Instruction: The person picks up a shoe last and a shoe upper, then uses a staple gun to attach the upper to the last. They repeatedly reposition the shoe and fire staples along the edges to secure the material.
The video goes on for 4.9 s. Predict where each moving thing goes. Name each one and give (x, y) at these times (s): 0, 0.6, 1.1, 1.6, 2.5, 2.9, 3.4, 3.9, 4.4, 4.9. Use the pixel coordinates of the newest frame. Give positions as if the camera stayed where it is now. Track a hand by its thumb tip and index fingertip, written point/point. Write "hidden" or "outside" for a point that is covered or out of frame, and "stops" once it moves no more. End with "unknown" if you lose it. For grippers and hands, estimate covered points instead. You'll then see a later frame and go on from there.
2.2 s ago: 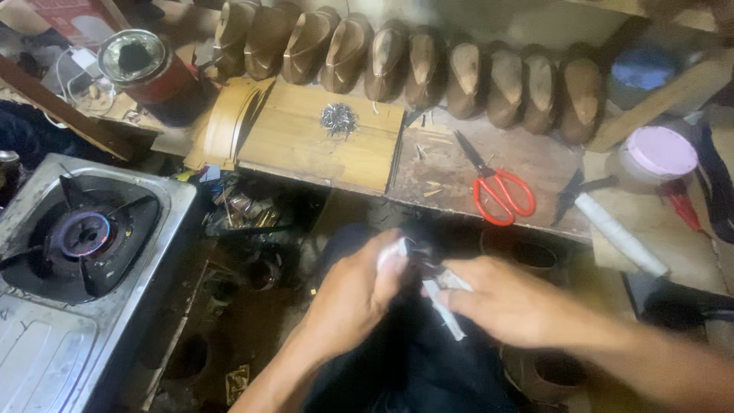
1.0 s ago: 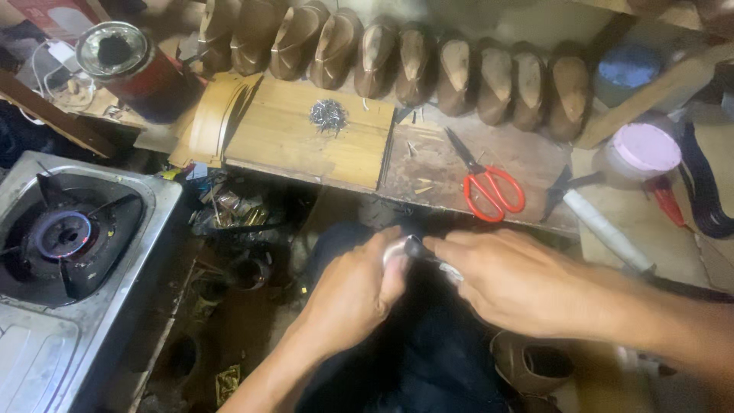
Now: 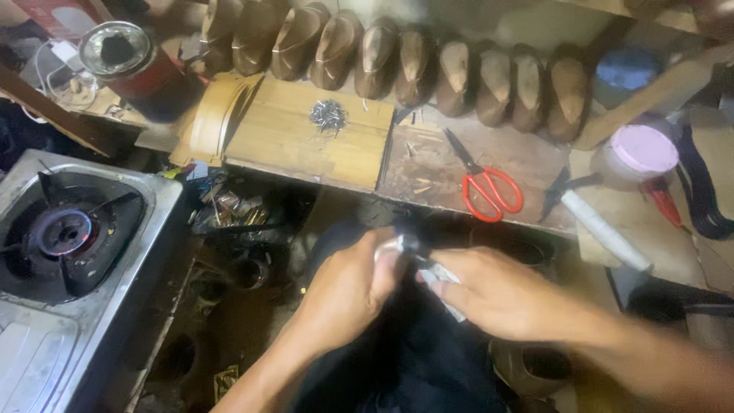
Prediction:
brown shoe upper on a last: (396, 259) (380, 250) (389, 263) (381, 264) (380, 281) (376, 277) (387, 281) (379, 273) (379, 276) (384, 277)
pincers with white-wrapped handles: (429, 271) (400, 257) (419, 267) (411, 275) (408, 292) (395, 287) (420, 290) (398, 286) (396, 289) (394, 300)
left hand: (394, 253)/(393, 232) (376, 237)/(384, 224) (388, 266)/(386, 236) (376, 256)/(374, 238) (377, 275)/(376, 249) (368, 263)/(370, 246) (387, 278)/(382, 249) (373, 263)/(375, 241) (371, 263)/(375, 245) (374, 275)/(374, 252)
right hand: (431, 285)/(419, 273) (406, 275)/(401, 234) (447, 289)/(419, 245) (425, 297)/(407, 251) (427, 318)/(405, 269) (399, 305)/(397, 267) (433, 310)/(417, 283) (401, 297)/(398, 260) (401, 306)/(399, 265) (405, 319)/(400, 277)

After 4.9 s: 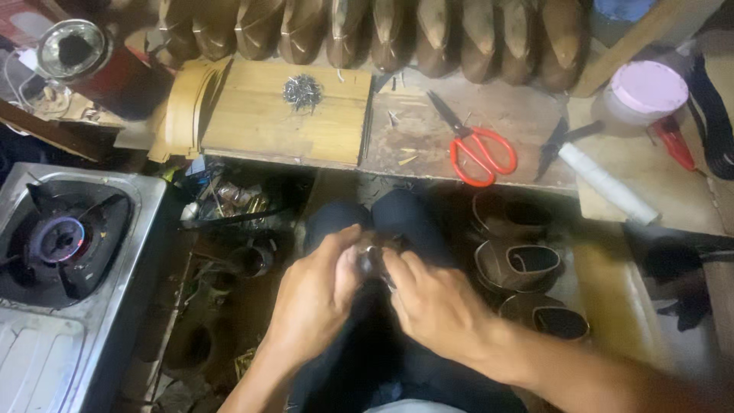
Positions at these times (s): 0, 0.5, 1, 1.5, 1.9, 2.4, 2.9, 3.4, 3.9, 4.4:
brown shoe upper on a last: (367, 255) (371, 260) (368, 261) (367, 263) (365, 264) (364, 268) (363, 272) (363, 277) (355, 273) (379, 242)
pincers with white-wrapped handles: (384, 276) (386, 296) (387, 305) (386, 315) (384, 320) (384, 335) (375, 333) (381, 335) (398, 360) (414, 345)
left hand: (355, 253)/(356, 230) (356, 270)/(360, 244) (359, 281)/(361, 253) (362, 288)/(362, 264) (360, 292)/(357, 268) (352, 301)/(350, 278) (347, 303)/(339, 284) (346, 320)/(339, 298) (326, 296)/(323, 281) (328, 243)/(334, 235)
right hand: (397, 294)/(388, 252) (395, 316)/(388, 273) (392, 321)/(386, 280) (393, 327)/(386, 296) (386, 333)/(382, 309) (379, 349)/(375, 344) (374, 348)/(376, 340) (379, 353)/(386, 363) (401, 364)/(407, 357) (588, 189)/(605, 160)

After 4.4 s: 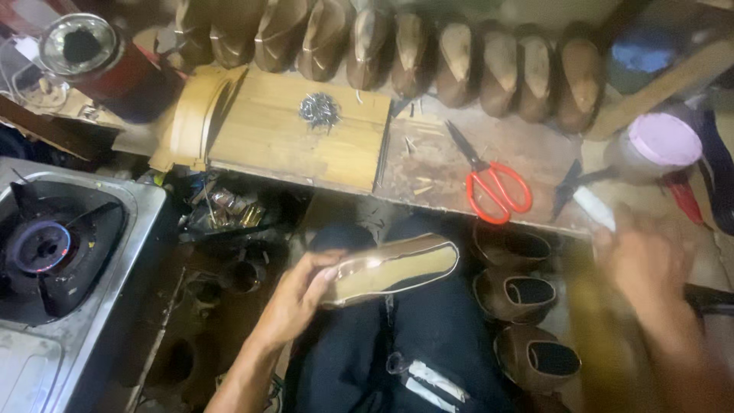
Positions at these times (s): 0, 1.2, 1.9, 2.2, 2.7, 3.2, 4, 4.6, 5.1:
brown shoe upper on a last: (387, 272) (396, 276) (392, 276) (380, 300) (388, 315) (387, 320) stops
hammer with white-wrapped handle: (598, 210) (409, 376) (414, 343) (488, 325) (572, 298) (475, 290) (444, 263) (509, 241) (442, 273)
left hand: (334, 269)/(340, 260) (336, 312)/(335, 281) (343, 325)/(339, 286) (324, 322)/(328, 268) (369, 214)/(392, 228) (376, 223)/(399, 241) stops
right hand: (596, 231)/(614, 204) (405, 364)/(407, 324) (417, 354)/(415, 319) (469, 341)/(471, 323) (530, 323)/(538, 281) (467, 328)/(468, 298) (444, 291)/(443, 260) (469, 261)/(464, 242) (445, 294)/(449, 285)

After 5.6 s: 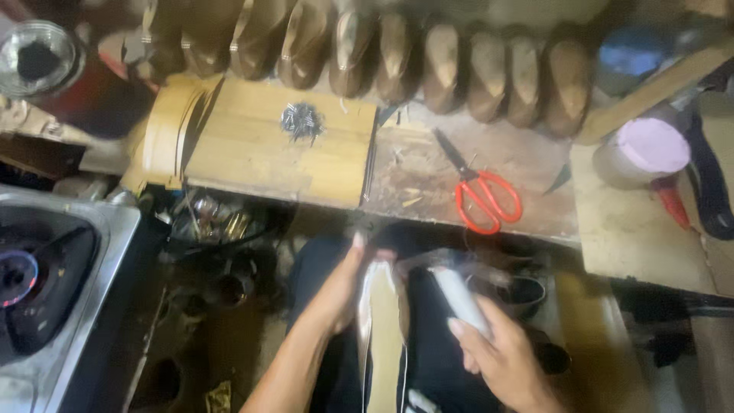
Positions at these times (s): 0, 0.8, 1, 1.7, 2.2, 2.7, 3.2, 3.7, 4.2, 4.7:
brown shoe upper on a last: (382, 335) (375, 375) (381, 380) (363, 374) (344, 366) (349, 367) (339, 359) (381, 341) (403, 379) (400, 377)
hammer with white-wrapped handle: (461, 302) (467, 356) (502, 350) (483, 359) (460, 320) (594, 232) (601, 238) stops
left hand: (355, 243)/(390, 262) (341, 294)/(384, 325) (351, 295)/(393, 331) (320, 283)/(363, 306) (285, 273)/(329, 290) (304, 299)/(323, 288) (300, 303)/(300, 284) (300, 341)/(302, 319) (395, 398)/(376, 298) (399, 375)/(394, 288)
right hand: (461, 329)/(458, 306) (468, 380)/(457, 339) (487, 374)/(472, 339) (459, 385)/(442, 362) (457, 342)/(458, 337) (587, 257)/(598, 231) (442, 412)/(432, 394) (439, 378)/(430, 330) (420, 378)/(400, 320) (420, 350)/(413, 313)

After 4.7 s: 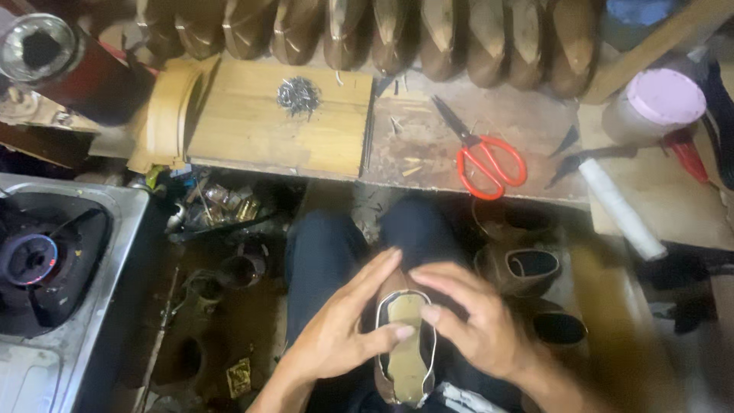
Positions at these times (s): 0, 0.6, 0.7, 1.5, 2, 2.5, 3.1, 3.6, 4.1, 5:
brown shoe upper on a last: (404, 338) (416, 338) (417, 338) (399, 332) (395, 334) (419, 339) (388, 333) (396, 333) (388, 331) (422, 314)
pincers with white-wrapped handles: (461, 399) (461, 399) (461, 399) (461, 399) (466, 360) (467, 335) (456, 301) (371, 162) (421, 252) (489, 315)
left hand: (403, 337)/(396, 254) (428, 327)/(420, 252) (429, 324)/(420, 251) (398, 296)/(392, 250) (395, 297)/(373, 239) (428, 326)/(410, 255) (389, 304)/(368, 246) (399, 299)/(380, 249) (391, 302)/(364, 247) (441, 334)/(419, 268)
right hand: (423, 313)/(416, 278) (445, 295)/(435, 275) (444, 293)/(437, 276) (441, 321)/(452, 313) (496, 390)/(488, 349) (488, 354)/(459, 329) (453, 315)/(446, 306) (389, 181)/(396, 181) (424, 262)/(423, 270) (490, 337)/(504, 348)

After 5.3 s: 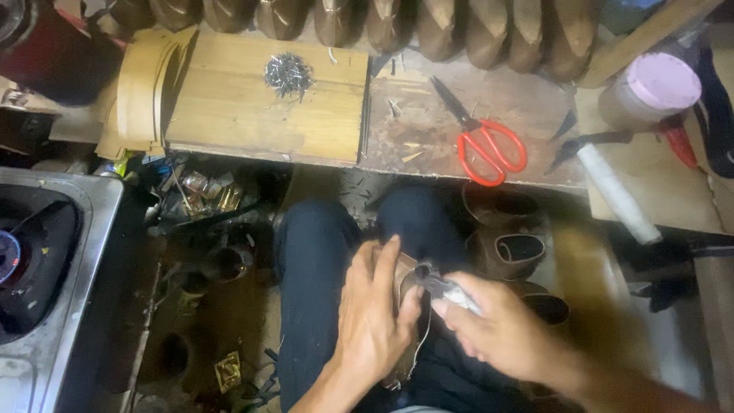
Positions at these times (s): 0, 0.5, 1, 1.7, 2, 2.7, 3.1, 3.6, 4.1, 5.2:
brown shoe upper on a last: (406, 315) (418, 318) (414, 313) (404, 325) (406, 327) (399, 336) (401, 339) (429, 365) (427, 349) (390, 290)
pincers with white-wrapped handles: (451, 293) (463, 306) (466, 293) (471, 317) (456, 324) (457, 339) (449, 340) (493, 373) (492, 357) (468, 286)
left hand: (416, 295)/(393, 239) (423, 298)/(406, 241) (425, 298)/(411, 238) (396, 284)/(394, 244) (396, 305)/(401, 262) (385, 264)/(404, 283) (383, 260)/(400, 291) (420, 378)/(423, 313) (420, 344)/(424, 311) (374, 343)/(361, 275)
right hand: (437, 309)/(440, 313) (461, 316)/(462, 314) (457, 307)/(452, 310) (468, 325)/(447, 305) (462, 330)/(434, 319) (462, 359)/(442, 355) (444, 358)/(427, 327) (487, 387)/(474, 366) (488, 374)/(473, 355) (474, 303)/(462, 282)

